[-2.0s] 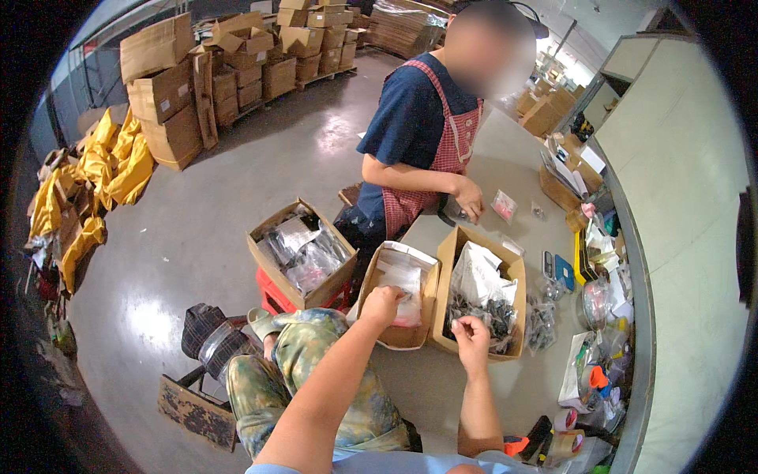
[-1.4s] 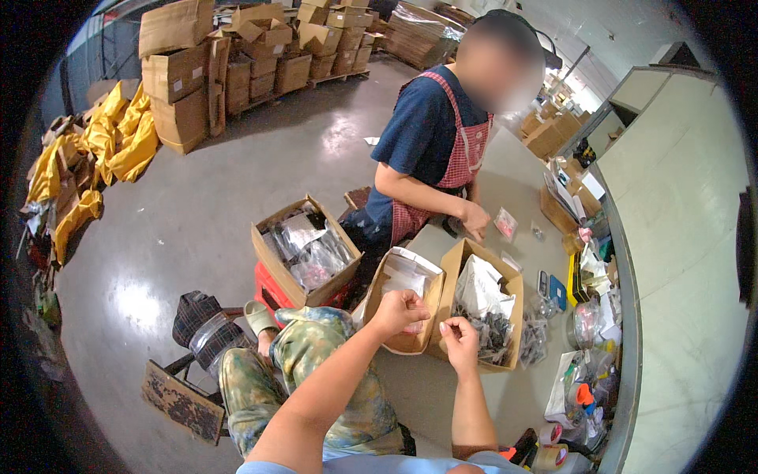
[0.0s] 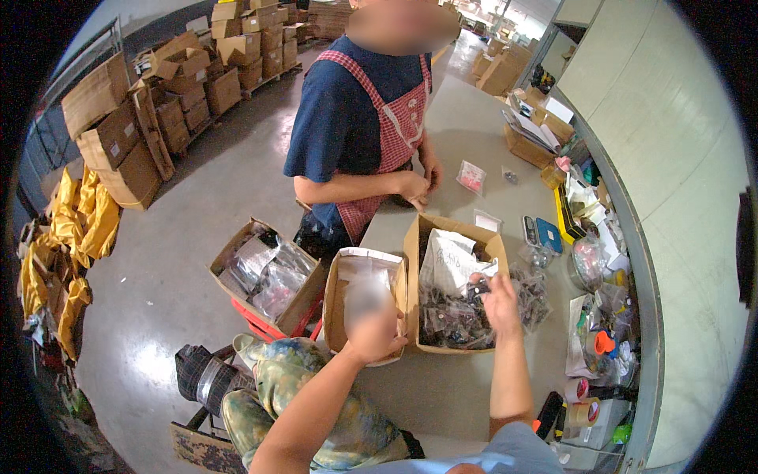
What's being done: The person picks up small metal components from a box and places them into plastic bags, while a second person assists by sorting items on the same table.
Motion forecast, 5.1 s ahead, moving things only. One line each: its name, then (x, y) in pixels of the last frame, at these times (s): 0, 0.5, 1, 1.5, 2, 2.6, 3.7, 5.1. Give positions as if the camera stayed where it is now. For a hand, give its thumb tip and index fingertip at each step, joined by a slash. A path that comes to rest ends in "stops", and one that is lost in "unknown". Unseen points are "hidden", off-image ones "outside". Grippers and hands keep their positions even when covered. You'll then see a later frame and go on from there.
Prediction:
small clear zip bag: hidden (396, 325) (396, 322) (400, 322) (391, 337) (390, 341) (406, 333) (404, 324)
small packet of dark metal parts: hidden (472, 254) (479, 248) (490, 273) (405, 316) (395, 326) (403, 340) (397, 331)
left hand: (404, 340)/(399, 314) (410, 334)/(404, 312) (409, 332)/(401, 311) (416, 340)/(414, 312) (407, 349)/(413, 325) (408, 353)/(417, 323) (399, 316)/(405, 319) (387, 308)/(389, 307)
right hand: (497, 276)/(490, 274) (479, 260)/(480, 255) (482, 254)/(485, 245) (466, 291)/(470, 282) (402, 320)/(409, 312) (396, 323)/(392, 309) (412, 330)/(414, 324) (429, 326)/(434, 325)

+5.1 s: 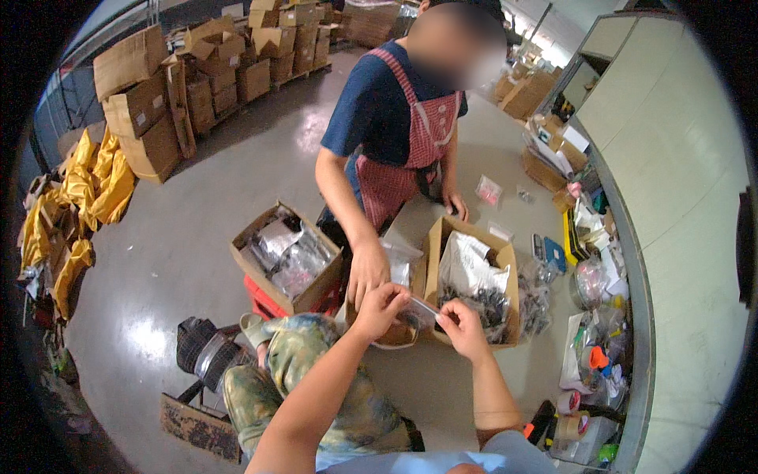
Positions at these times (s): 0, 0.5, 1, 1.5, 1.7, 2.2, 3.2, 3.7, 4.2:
small clear zip bag: (418, 314) (534, 302) hidden hidden hidden hidden hidden hidden hidden
small clear zip bag: hidden hidden hidden (387, 282) (394, 284) (405, 310) (406, 319) (414, 326) (413, 322)
left hand: (405, 296)/(406, 297) (395, 331)/(393, 330) (397, 321)/(395, 316) (401, 302)/(397, 300) (400, 298)/(396, 298) (407, 302)/(408, 300) (410, 315)/(402, 310) (414, 336)/(422, 305) (419, 334)/(418, 313)
right hand: (442, 317)/(446, 316) (542, 300)/(541, 304) (477, 315)/(481, 317) (474, 315)/(480, 316) (455, 314)/(461, 311) (422, 300)/(422, 296) (420, 320)/(425, 309) (408, 357)/(409, 343) (484, 297)/(486, 300)

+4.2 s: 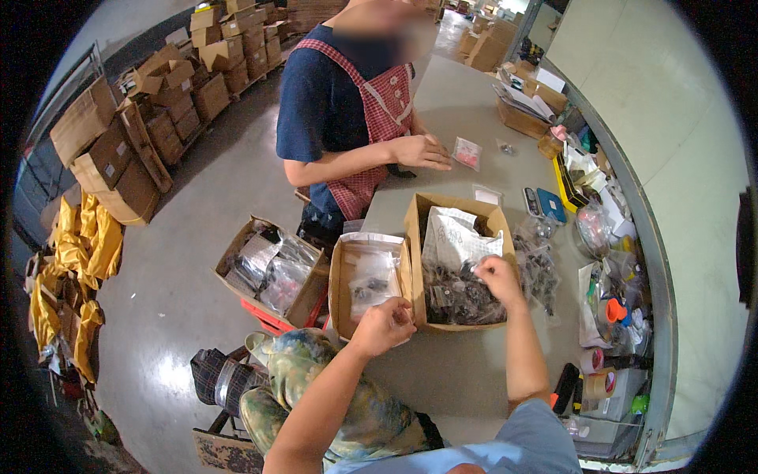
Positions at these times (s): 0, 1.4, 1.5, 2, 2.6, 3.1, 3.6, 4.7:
small clear zip bag: (403, 315) (408, 306) (408, 309) (407, 316) (402, 320) (389, 348) (390, 329) (400, 319)
small packet of dark metal parts: hidden (495, 231) (482, 245) (415, 308) (409, 308) (392, 343) hidden hidden
left hand: (412, 328)/(406, 306) (422, 320)/(414, 293) (422, 324)/(413, 294) (421, 333)/(418, 302) (422, 335)/(422, 297) (405, 324)/(419, 293) (398, 309)/(406, 282) (401, 302)/(403, 305)
right hand: (479, 270)/(482, 272) (496, 229)/(497, 231) (485, 245)/(484, 249) (420, 303)/(425, 301) (415, 306)/(412, 280) (406, 325)/(402, 320) (406, 321)/(404, 314) (410, 311)/(415, 306)

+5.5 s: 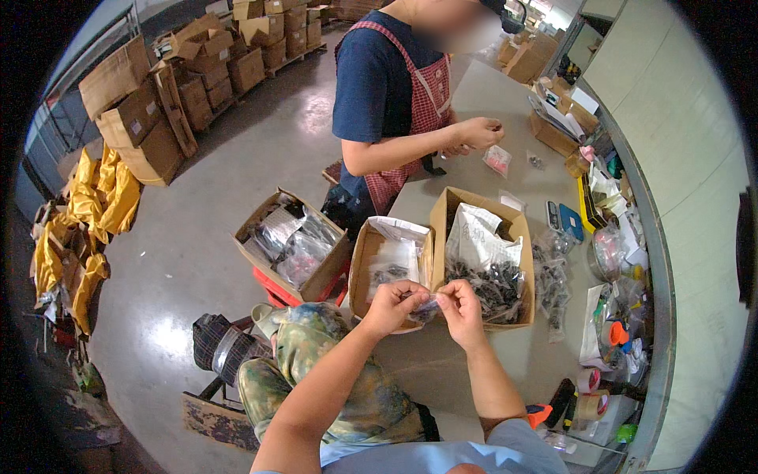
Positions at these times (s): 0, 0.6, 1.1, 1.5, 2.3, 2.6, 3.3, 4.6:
small clear zip bag: (425, 308) (423, 308) (436, 319) (555, 291) hidden hidden hidden hidden
small packet of dark metal parts: (423, 313) (418, 314) (435, 322) (555, 293) hidden hidden hidden hidden
small clear zip bag: hidden hidden hidden (404, 276) (422, 294) (417, 300) (419, 277) (430, 304)
small clear zip bag: hidden hidden hidden hidden (423, 330) (449, 291) (456, 285) hidden
left hand: (425, 297)/(427, 298) (422, 295)/(422, 296) (429, 309)/(429, 310) (414, 301)/(420, 288) (427, 317)/(430, 280) (423, 313)/(425, 295) (421, 285)/(422, 291) (430, 315)/(435, 286)
right hand: (439, 297)/(444, 294) (436, 300)/(436, 293) (451, 313)/(454, 313) (569, 288)/(571, 288) (427, 296)/(431, 268) (463, 281)/(473, 269) (454, 286)/(465, 275) (428, 334)/(430, 316)

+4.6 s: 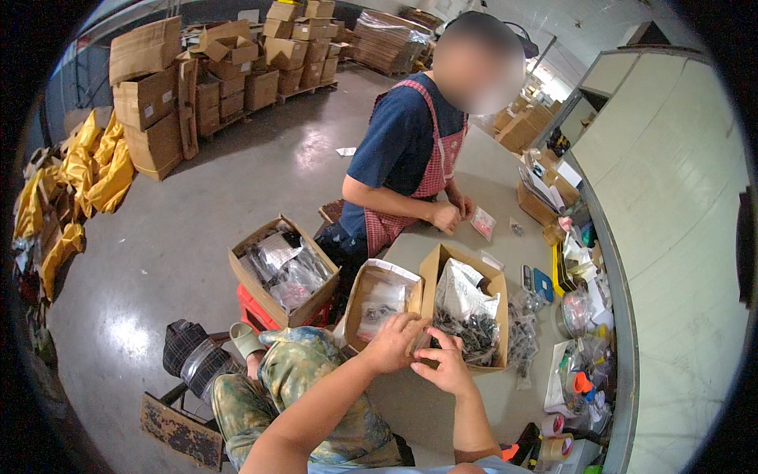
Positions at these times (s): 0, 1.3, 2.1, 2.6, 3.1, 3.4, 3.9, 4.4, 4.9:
small clear zip bag: (419, 341) (409, 352) (417, 349) (410, 350) (408, 352) (399, 359) (400, 366) (412, 347) (418, 348)
small packet of dark metal parts: hidden (501, 306) (479, 289) (425, 341) (428, 326) (408, 340) (401, 364) (410, 350) hidden
left hand: (417, 352)/(425, 326) (413, 365)/(420, 340) (418, 362)/(424, 343) (424, 367)/(428, 349) (421, 367)/(429, 349) (420, 357)/(427, 342) (422, 344)/(433, 332) (417, 331)/(419, 335) (417, 335)/(416, 339)
right hand: (415, 368)/(419, 352) (514, 305)/(512, 302) (481, 297)/(483, 296) (437, 335)/(434, 332) (426, 328)/(426, 306) (418, 337)/(419, 327) (414, 350)/(412, 341) (421, 341)/(426, 339) (422, 343)/(427, 342)

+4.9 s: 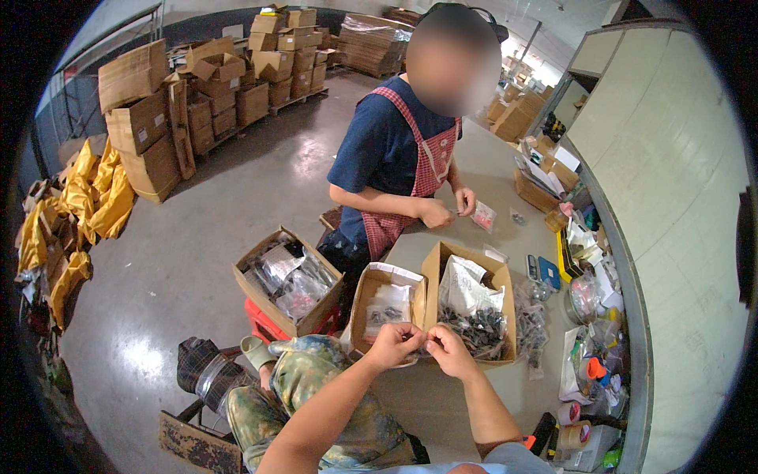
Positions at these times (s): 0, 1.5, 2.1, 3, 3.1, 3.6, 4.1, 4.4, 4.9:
small clear zip bag: hidden hidden (385, 314) (394, 336) (395, 337) (400, 337) (407, 333) (408, 337) (411, 347)
left hand: (420, 335)/(419, 339) (386, 330)/(383, 328) (390, 325)/(389, 323) (392, 331)/(393, 326) (396, 327)/(398, 321) (398, 323)/(399, 322) (409, 329)/(404, 323) (408, 336)/(405, 326) (414, 354)/(419, 329)
right hand: (425, 343)/(430, 341) (457, 343)/(460, 343) (431, 344)/(435, 341) (409, 328)/(401, 313) (407, 331)/(401, 313) (412, 324)/(410, 320) (423, 336)/(426, 323) (414, 342)/(419, 329) (408, 371)/(411, 361)

